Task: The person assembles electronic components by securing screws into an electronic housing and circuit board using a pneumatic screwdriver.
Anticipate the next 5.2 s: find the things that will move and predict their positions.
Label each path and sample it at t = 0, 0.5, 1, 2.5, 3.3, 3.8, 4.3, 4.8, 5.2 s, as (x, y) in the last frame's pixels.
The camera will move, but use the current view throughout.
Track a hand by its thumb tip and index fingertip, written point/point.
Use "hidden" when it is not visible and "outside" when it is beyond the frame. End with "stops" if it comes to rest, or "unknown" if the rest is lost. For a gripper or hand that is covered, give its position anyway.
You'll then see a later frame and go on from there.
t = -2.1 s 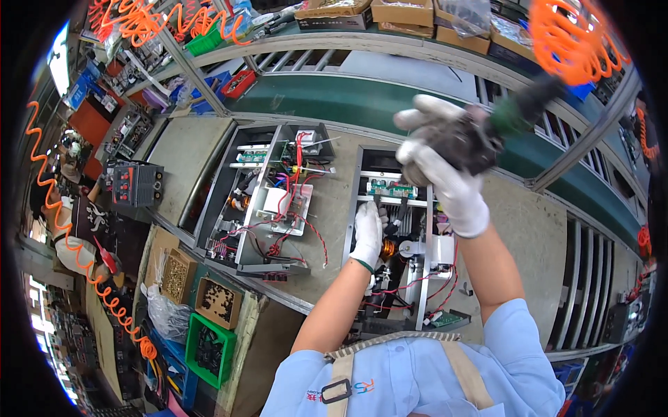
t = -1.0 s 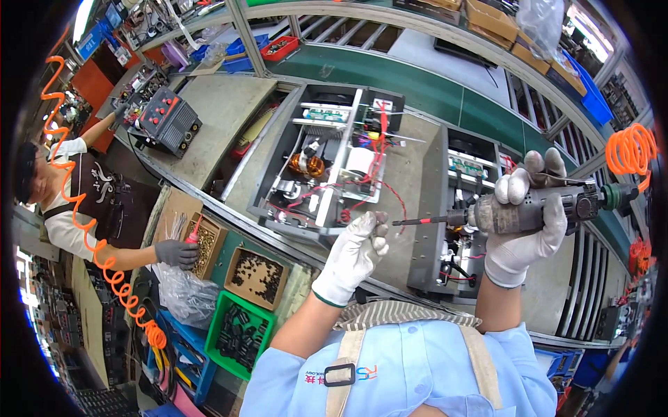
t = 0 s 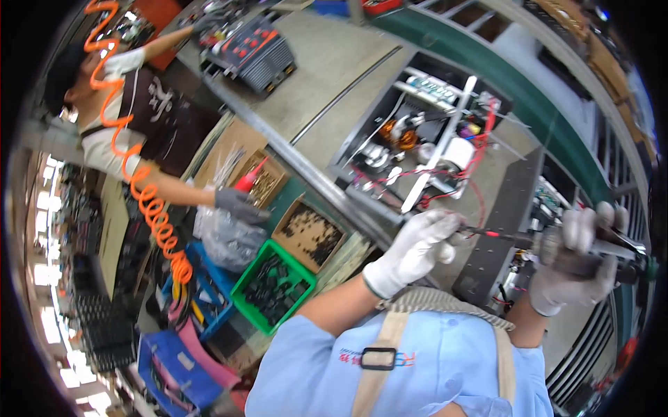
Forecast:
pneumatic screwdriver: (579, 255) (558, 202) (574, 213) (579, 333) outside outside outside outside outside
left hand: (449, 217)/(458, 221) (448, 188)/(451, 204) (442, 195)/(445, 212) (480, 308)/(494, 294) (376, 369)/(390, 374) (302, 346)/(319, 354) (395, 395)/(398, 393) outside outside/(488, 416)
right hand: (610, 263)/(611, 200) (608, 203)/(606, 170) (607, 210)/(606, 156) (598, 337)/(610, 305) outside/(522, 414) outside/(456, 415) outside outside outside

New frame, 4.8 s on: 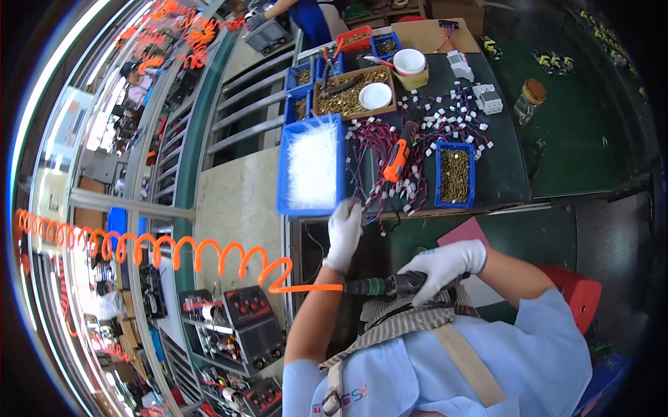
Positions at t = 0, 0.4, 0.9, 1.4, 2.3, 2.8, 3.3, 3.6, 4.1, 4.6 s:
pneumatic screwdriver: (402, 284) (426, 278) (412, 272) (431, 272) (326, 267) (207, 312) (172, 346) (173, 370) (169, 387) (179, 397)
red and black connector wire: hidden hidden (412, 126) (441, 110) (293, 410) outside outside outside hidden hidden
left hand: (359, 207)/(359, 204) (360, 153)/(353, 153) (401, 141)/(394, 139) (428, 127)/(420, 125) (307, 411)/(311, 413) outside outside outside (233, 407)/(238, 408) (233, 405)/(241, 406)
right hand: (418, 307)/(408, 296) (439, 295)/(430, 283) (428, 287)/(415, 275) (439, 293)/(428, 279) (334, 274)/(322, 271) (188, 310)/(189, 304) (151, 340)/(154, 344) (152, 364)/(155, 367) (154, 385)/(156, 384) (174, 398)/(172, 396)

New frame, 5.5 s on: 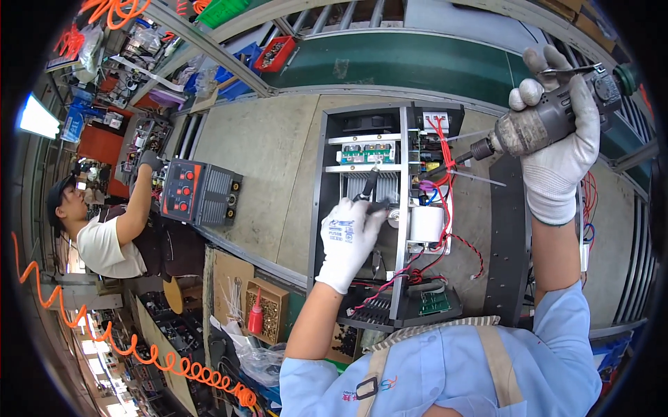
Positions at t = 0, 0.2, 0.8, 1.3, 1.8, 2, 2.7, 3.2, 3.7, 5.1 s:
pneumatic screwdriver: (548, 118) (535, 119) (549, 129) (555, 131) (535, 119) (542, 124) (527, 120) (524, 115) (442, 82) (377, 90)
black sleeved cable with lug: (378, 207) (355, 189) (322, 197) (360, 205) (355, 193) (353, 188) (347, 174) (367, 183) (380, 184) (391, 178)
left hand: (375, 215)/(363, 203) (355, 199)/(346, 197) (333, 199)/(328, 199) (360, 198)/(362, 202) (357, 175)/(345, 176) (356, 169)/(352, 172) (356, 171)/(349, 176) (367, 169)/(373, 184) (379, 169)/(388, 189) (392, 163)/(399, 180)
right hand: (584, 87)/(547, 48) (571, 84)/(535, 50) (586, 91)/(552, 58) (588, 107)/(556, 67) (563, 93)/(533, 60) (572, 99)/(545, 65) (547, 94)/(526, 68) (532, 91)/(519, 72) (417, 74)/(416, 55) (357, 118)/(346, 91)

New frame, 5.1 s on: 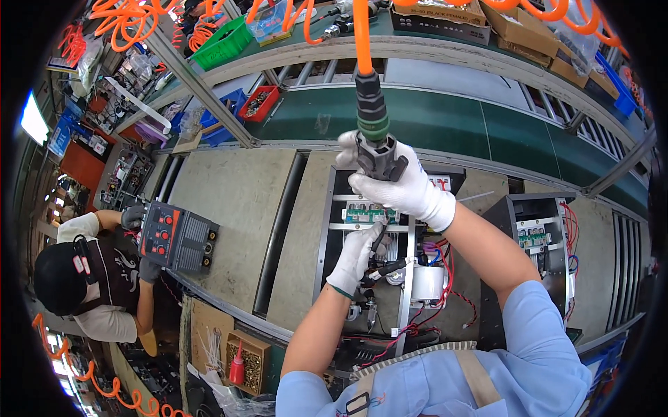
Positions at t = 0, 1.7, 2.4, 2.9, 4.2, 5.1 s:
pneumatic screwdriver: (376, 151) (636, 292) (607, 321) (595, 343) (607, 314) (574, 288)
left hand: (380, 221)/(387, 237) (425, 361)/(422, 342) (409, 359)/(426, 358) (400, 349)/(415, 344) (432, 345)/(438, 339) (382, 256)/(370, 239)

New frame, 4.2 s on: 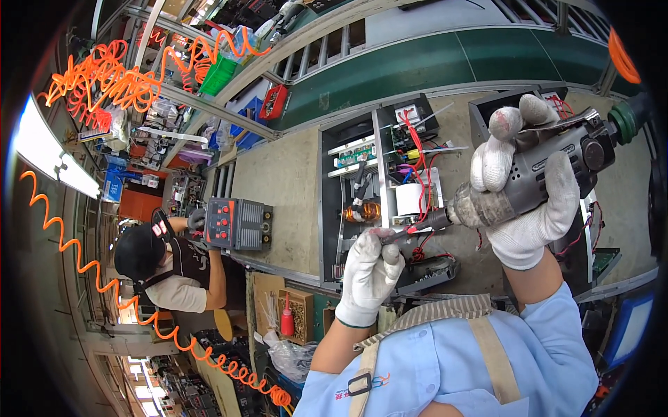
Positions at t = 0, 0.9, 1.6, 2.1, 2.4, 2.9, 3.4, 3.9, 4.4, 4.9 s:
pneumatic screwdriver: (530, 177) (526, 171) (483, 151) (337, 89) (322, 106) (288, 132) (289, 122) (306, 93) (562, 200) (558, 207)
left hand: (371, 238)/(383, 235) (361, 186)/(353, 177) (342, 171)/(356, 179) (347, 171)/(359, 180) (346, 171)/(361, 178) (346, 170)/(361, 177) (347, 171)/(362, 178) (348, 170)/(363, 178) (367, 177)/(348, 158) (360, 176)/(361, 151)
right hand: (570, 157)/(522, 89) (556, 140)/(529, 98) (501, 119)/(475, 85) (321, 92)/(318, 78) (307, 113)/(304, 98) (280, 150)/(276, 134) (282, 143)/(278, 127) (290, 113)/(285, 91) (569, 177)/(553, 167) (565, 183)/(547, 175)

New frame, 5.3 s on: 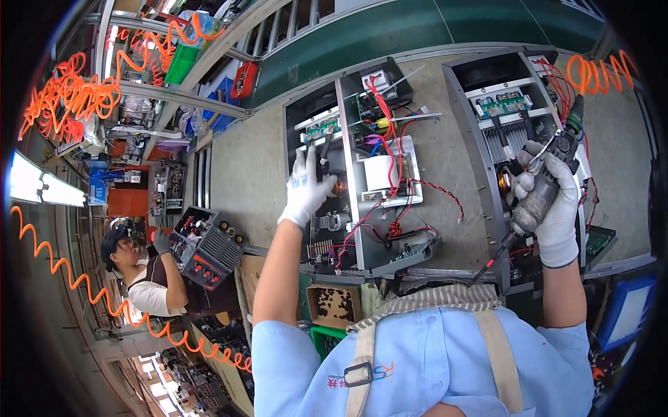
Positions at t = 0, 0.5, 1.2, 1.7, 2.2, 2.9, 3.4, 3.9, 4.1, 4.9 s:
pneumatic screwdriver: (545, 190) (531, 197) (564, 325) (571, 366) (589, 290) (591, 292) (585, 286) (588, 289) (593, 284) hidden
open metal electronics housing: (517, 162) (517, 162) (517, 162) (517, 162) (517, 162) (529, 177) (504, 152) (506, 159) (510, 159) (530, 165)
left hand: (332, 177)/(310, 147) (370, 238)/(362, 224) (428, 258)/(416, 239) (425, 200)/(405, 195) (420, 205)/(403, 200) (589, 193)/(592, 175) (563, 215)/(559, 205) (571, 216)/(562, 199) (581, 216)/(572, 205) (518, 256)/(487, 220)
right hand: (550, 156)/(531, 146) (534, 172)/(518, 161) (555, 328)/(554, 292) (582, 361)/(587, 348) (585, 282)/(590, 276) (585, 286)/(592, 276) (579, 284)/(590, 278) (583, 285)/(591, 276) (587, 282)/(593, 272) (616, 217)/(604, 218)

